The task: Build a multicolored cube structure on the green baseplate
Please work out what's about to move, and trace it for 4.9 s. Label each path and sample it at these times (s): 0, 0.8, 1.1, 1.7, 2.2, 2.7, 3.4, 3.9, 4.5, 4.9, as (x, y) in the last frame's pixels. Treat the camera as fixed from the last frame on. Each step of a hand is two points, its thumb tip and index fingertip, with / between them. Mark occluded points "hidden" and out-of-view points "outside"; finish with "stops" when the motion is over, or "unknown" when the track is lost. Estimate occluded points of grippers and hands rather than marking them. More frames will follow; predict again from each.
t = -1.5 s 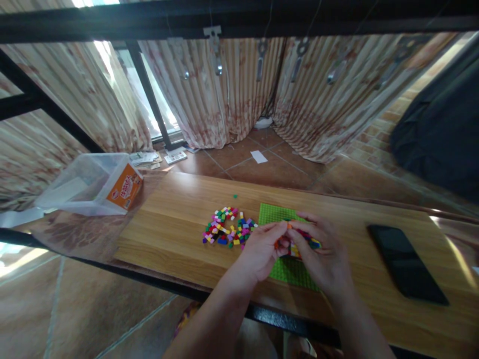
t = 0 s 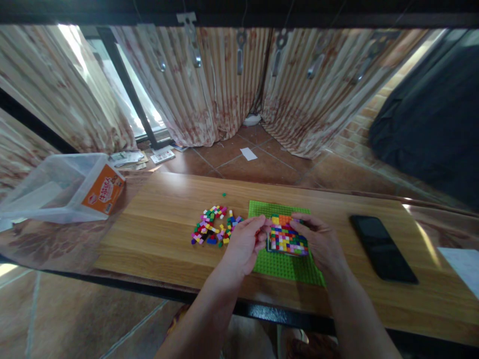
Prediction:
handful of small orange bricks: hidden (260, 229) (264, 231) (248, 228) (252, 231) (253, 231) (257, 232) (263, 237) (254, 235) (255, 236)
left hand: (268, 216)/(271, 226) (249, 206)/(270, 212) (250, 207)/(272, 212) (245, 210)/(258, 214) (250, 212)/(262, 216) (253, 214)/(263, 218) (252, 211)/(269, 217) (260, 209)/(276, 222) (256, 214)/(267, 219) (259, 216)/(268, 219)
right hand: (291, 222)/(291, 217) (293, 222)/(292, 216) (275, 230)/(270, 225) (301, 222)/(298, 220) (291, 225)/(289, 225) (287, 223)/(291, 221) (287, 223)/(290, 216) (274, 231)/(264, 224) (300, 223)/(298, 220) (296, 226)/(293, 224)

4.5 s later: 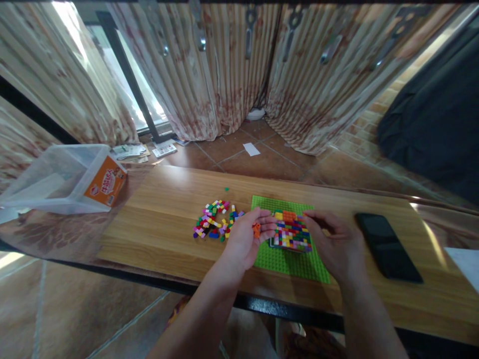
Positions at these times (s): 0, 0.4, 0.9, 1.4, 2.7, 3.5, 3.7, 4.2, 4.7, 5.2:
handful of small orange bricks: (257, 230) (257, 230) (257, 231) (258, 231) (265, 228) (253, 223) (254, 221) (252, 220) (253, 221) (270, 227)
left hand: (259, 209)/(270, 214) (262, 211)/(272, 215) (262, 211)/(271, 215) (264, 212)/(272, 215) (256, 204)/(275, 209) (259, 211)/(265, 207) (259, 211)/(265, 207) (257, 210)/(264, 206) (257, 210)/(264, 206) (276, 205)/(283, 214)
right hand: (305, 219)/(302, 216) (300, 221)/(296, 220) (297, 221)/(298, 219) (295, 222)/(297, 219) (289, 223)/(282, 218) (359, 231)/(389, 235) (360, 231)/(392, 236) (375, 232)/(406, 237) (388, 242)/(428, 247) (355, 221)/(345, 213)

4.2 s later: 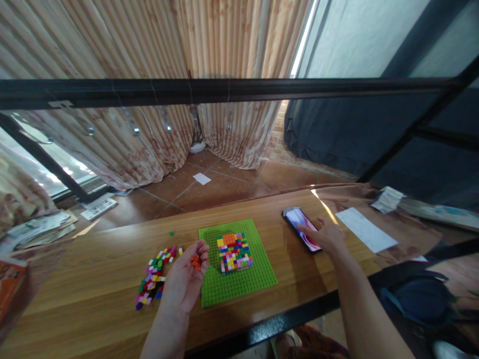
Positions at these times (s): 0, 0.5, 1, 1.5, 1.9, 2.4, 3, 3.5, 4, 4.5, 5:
handful of small orange bricks: (195, 262) (198, 262) (210, 263) (211, 272) hidden hidden hidden hidden hidden hidden (206, 264)
left hand: (199, 249)/(203, 243) (200, 249)/(205, 243) (210, 239)/(220, 245) (209, 242)/(225, 252) (214, 246)/(219, 251) (215, 246)/(219, 249) (218, 246)/(220, 248) (216, 247)/(218, 250) (213, 249)/(216, 251) (214, 249)/(217, 253) (195, 242)/(211, 243)
right hand: (298, 224)/(318, 219) (308, 228)/(330, 221) (265, 230)/(260, 225) (213, 263)/(205, 266) (231, 246)/(230, 243) (251, 235)/(255, 234) (249, 237)/(249, 234) (247, 236)/(246, 234) (240, 237)/(235, 229) stops

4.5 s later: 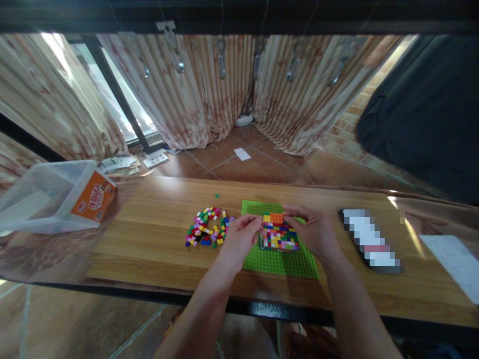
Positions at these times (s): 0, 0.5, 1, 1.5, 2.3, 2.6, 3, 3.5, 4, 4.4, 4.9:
small orange brick: hidden hidden hidden hidden hidden hidden hidden hidden hidden (269, 218) (304, 216)
left hand: (265, 220)/(265, 224) (245, 207)/(262, 213) (245, 206)/(268, 212) (248, 209)/(263, 214) (247, 213)/(254, 216) (248, 214)/(254, 216) (246, 210)/(256, 214) (237, 204)/(256, 208) (241, 205)/(261, 207) (252, 215)/(257, 209) (257, 222)/(258, 209)
right hand: (286, 217)/(282, 209) (291, 218)/(288, 210) (268, 230)/(261, 226) (296, 218)/(293, 216) (285, 220)/(286, 218) (283, 219)/(285, 214) (283, 220)/(284, 216) (262, 231)/(260, 230) (256, 231)/(255, 231) (272, 223)/(268, 222) (302, 218)/(305, 213)

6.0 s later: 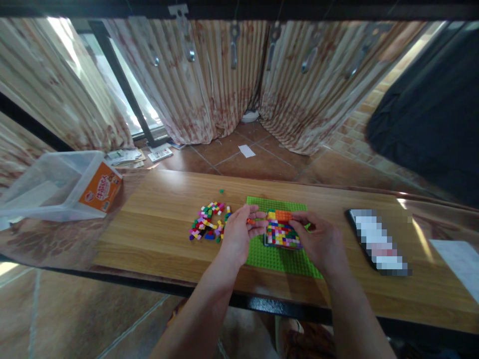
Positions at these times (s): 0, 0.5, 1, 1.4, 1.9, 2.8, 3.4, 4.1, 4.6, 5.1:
small orange brick: hidden hidden hidden (270, 220) (310, 211) (293, 215) (291, 215) hidden hidden hidden
small orange brick: hidden hidden hidden hidden hidden hidden hidden hidden (272, 220) (287, 216)
left hand: (248, 206)/(258, 209) (250, 207)/(259, 208) (266, 219)/(267, 211) (273, 223)/(274, 208) (262, 213)/(265, 209) (257, 208)/(262, 211) (257, 207)/(264, 211) (262, 204)/(277, 211) (279, 220)/(280, 217) (277, 218)/(277, 214)
right hand: (292, 220)/(291, 218) (292, 214)/(291, 210) (290, 215)/(290, 212) (276, 227)/(272, 220) (310, 214)/(307, 214) (296, 214)/(290, 215) (293, 214)/(288, 215) (270, 223)/(266, 221) (278, 223)/(274, 222) (293, 218)/(287, 217)

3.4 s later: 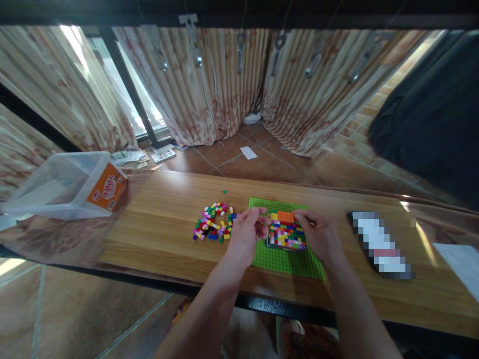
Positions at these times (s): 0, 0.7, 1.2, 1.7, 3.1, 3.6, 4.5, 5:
small orange brick: hidden hidden (275, 220) (290, 217) stops
left hand: (260, 208)/(267, 212) (266, 205)/(280, 212) (282, 220)/(283, 218) (281, 219)/(280, 215) (258, 209)/(258, 209) (251, 207)/(252, 206) (218, 212)/(224, 214) (225, 215)/(233, 215)
right hand: (296, 215)/(291, 216) (273, 224)/(269, 221) (281, 224)/(277, 223) (296, 219)/(289, 218) (296, 212)/(290, 213) (294, 214)/(291, 215) (262, 232)/(256, 230) (300, 223)/(300, 221)

